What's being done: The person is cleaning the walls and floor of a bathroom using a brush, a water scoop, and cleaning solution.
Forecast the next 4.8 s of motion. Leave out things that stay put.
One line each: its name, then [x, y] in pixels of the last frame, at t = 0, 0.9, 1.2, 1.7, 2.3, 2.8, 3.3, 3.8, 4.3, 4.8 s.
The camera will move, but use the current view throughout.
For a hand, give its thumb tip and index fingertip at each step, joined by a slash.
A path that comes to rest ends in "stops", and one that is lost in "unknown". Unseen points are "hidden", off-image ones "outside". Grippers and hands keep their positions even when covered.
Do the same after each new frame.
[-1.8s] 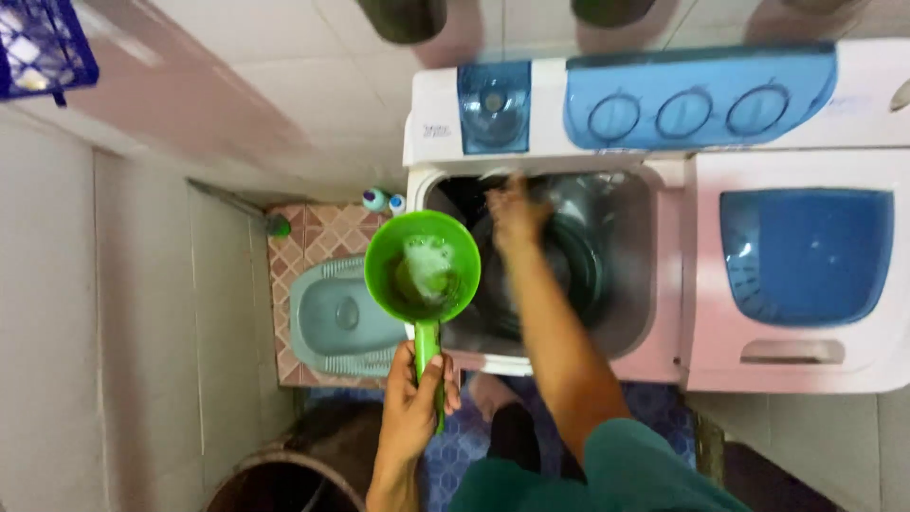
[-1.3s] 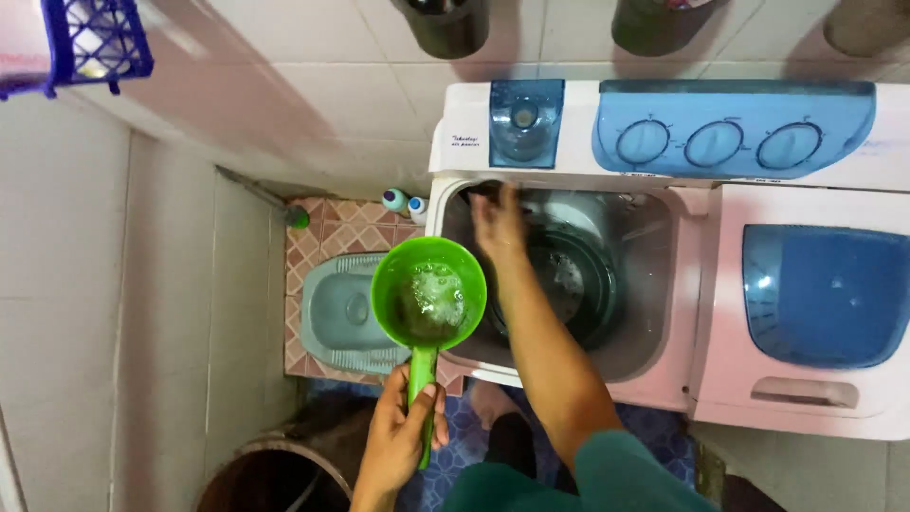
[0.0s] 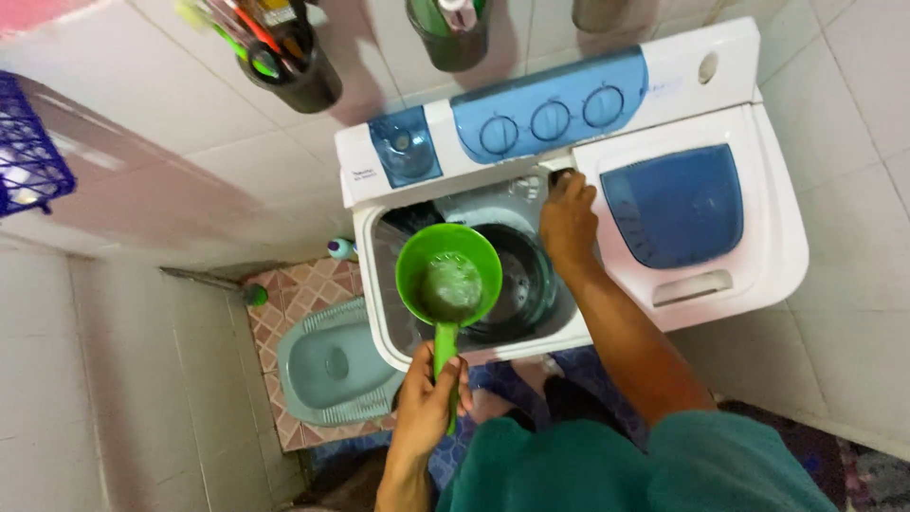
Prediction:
green plastic water scoop: [449, 280] [471, 337] [471, 340] [443, 345] [362, 440] [358, 445] [356, 432] [467, 435] [481, 445] [413, 496]
small dark scrub brush: [562, 181] [586, 263] [578, 229] [561, 320] [453, 347] [436, 354] [498, 366] [542, 370] [564, 360] [403, 373]
left hand: [456, 357]/[456, 363] [468, 416]/[466, 422] [475, 421]/[478, 418] [454, 418]/[458, 414] outside/[407, 505] [392, 510]/[400, 503] [392, 502]/[399, 495] [494, 511]/[496, 502] outside outside
right hand: [561, 194]/[567, 175] [579, 281]/[594, 260] [566, 233]/[579, 218] [566, 344]/[566, 313] [458, 375]/[444, 350] [450, 370]/[431, 353] [522, 367]/[497, 370] [555, 372]/[539, 373] [578, 366]/[558, 366] [422, 371]/[391, 376]

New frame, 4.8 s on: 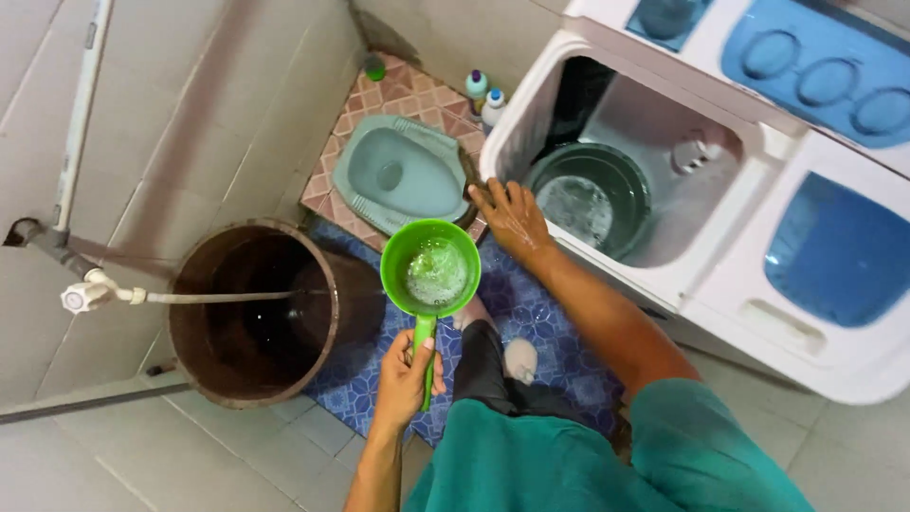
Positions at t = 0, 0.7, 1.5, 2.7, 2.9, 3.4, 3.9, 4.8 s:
green plastic water scoop: [431, 273] [417, 167] [519, 135] [583, 216] [584, 211] [581, 198] [586, 177] [580, 180]
small dark scrub brush: [481, 195] [538, 49] [596, 207] hidden hidden hidden hidden hidden
left hand: [431, 340]/[433, 347] [405, 231]/[405, 241] [490, 199]/[498, 206] [553, 204]/[550, 209] [548, 211]/[544, 217] [547, 216]/[537, 219] [548, 182]/[537, 182] [568, 151]/[566, 152]
right hand: [495, 207]/[471, 188] [555, 73]/[539, 34] [602, 202]/[600, 212] [572, 249]/[574, 260] [577, 253]/[576, 259] [581, 228]/[580, 235] [597, 207]/[604, 216] [569, 189]/[583, 191]

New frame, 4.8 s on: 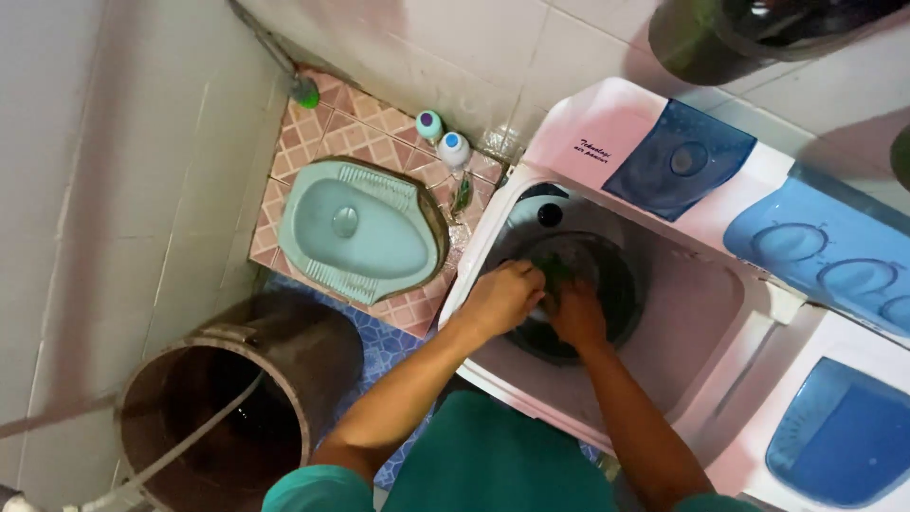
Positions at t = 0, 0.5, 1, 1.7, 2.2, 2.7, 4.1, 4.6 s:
green plastic water scoop: [555, 280] [559, 311] stops
pale blue cleaner bottle with purple cap: [429, 127] [429, 127] [429, 127] [421, 132] [414, 135] [295, 158] outside outside
left hand: [539, 291]/[537, 289] [411, 220]/[405, 216] [417, 172]/[413, 165] [433, 132]/[434, 128] [410, 136]/[407, 136] [300, 168]/[278, 151] outside outside
right hand: [543, 293]/[559, 285] [434, 190]/[423, 157] [424, 141]/[411, 119] [406, 142]/[394, 120] [402, 146]/[392, 127] [388, 157]/[368, 115] outside outside

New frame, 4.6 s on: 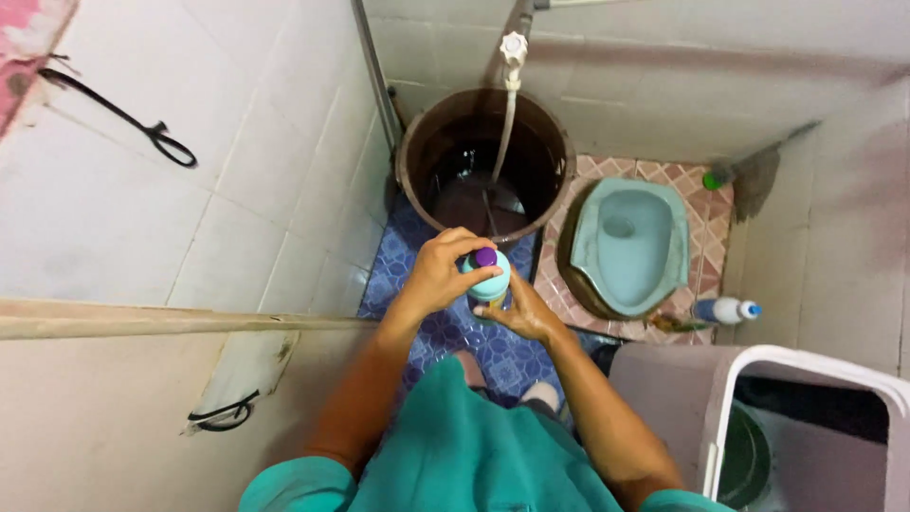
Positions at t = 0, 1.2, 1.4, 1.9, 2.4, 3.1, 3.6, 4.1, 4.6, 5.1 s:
green plastic water scoop: hidden hidden hidden hidden hidden [712, 447] [712, 447] [696, 442] [678, 433] [754, 453]
pale blue cleaner bottle with purple cap: [486, 279] [436, 183] [448, 137] [465, 107] [506, 163] [661, 363] outside outside outside outside
left hand: [499, 270]/[496, 247] [431, 252]/[418, 239] [438, 229]/[424, 216] [451, 208]/[438, 188] [497, 212]/[490, 185] [596, 357]/[612, 334] [672, 411]/[693, 393] [814, 470]/[797, 438] [868, 493]/[876, 471] [887, 445]/[877, 420]
right hand: [475, 317]/[485, 265] [498, 75]/[528, 47] [509, 62]/[521, 36] [511, 85]/[534, 40] [485, 244]/[501, 199] [554, 353]/[598, 330] [772, 443]/[766, 444] [668, 447]/[663, 444] [658, 428]/[641, 432] [734, 472]/[710, 470]

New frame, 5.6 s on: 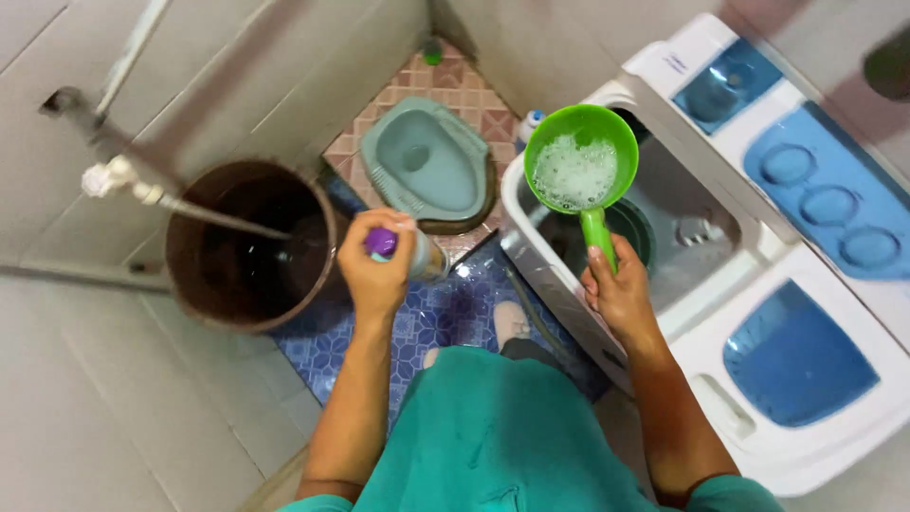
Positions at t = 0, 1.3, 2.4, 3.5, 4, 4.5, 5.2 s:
green plastic water scoop: [582, 165] [172, 393] outside outside outside outside outside
pale blue cleaner bottle with purple cap: [412, 253] [231, 479] [474, 511] outside outside outside outside
left hand: [412, 221]/[398, 232] [180, 495]/outside outside outside outside outside outside
right hand: [593, 247]/[590, 240] [249, 348]/[253, 351] [249, 434]/[264, 430] outside outside outside outside

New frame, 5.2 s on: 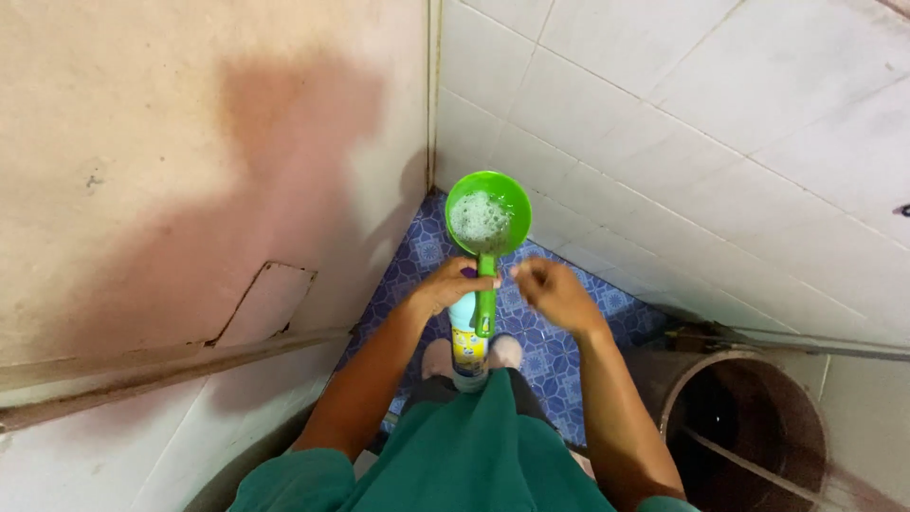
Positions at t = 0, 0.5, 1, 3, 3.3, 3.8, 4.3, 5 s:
green plastic water scoop: [488, 220] [503, 196] [484, 189] [487, 175] [510, 173] [536, 181] [544, 200] [570, 213]
pale blue cleaner bottle with purple cap: [468, 327] [486, 302] [457, 291] [436, 268] [450, 266] [474, 273] [477, 289] [495, 288]
left hand: [505, 288]/[495, 282] [522, 263]/[512, 265] [493, 253]/[494, 249] [485, 227]/[478, 230] [502, 237]/[492, 238] [525, 239]/[514, 238] [529, 254]/[518, 252] [542, 266]/[530, 265]
right hand: [517, 271]/[514, 286] [472, 215]/[479, 216] [467, 211]/[473, 217] [562, 77]/[547, 71] [507, 190]/[505, 195] [579, 133]/[564, 128] [614, 146]/[597, 134] [651, 166]/[643, 153]

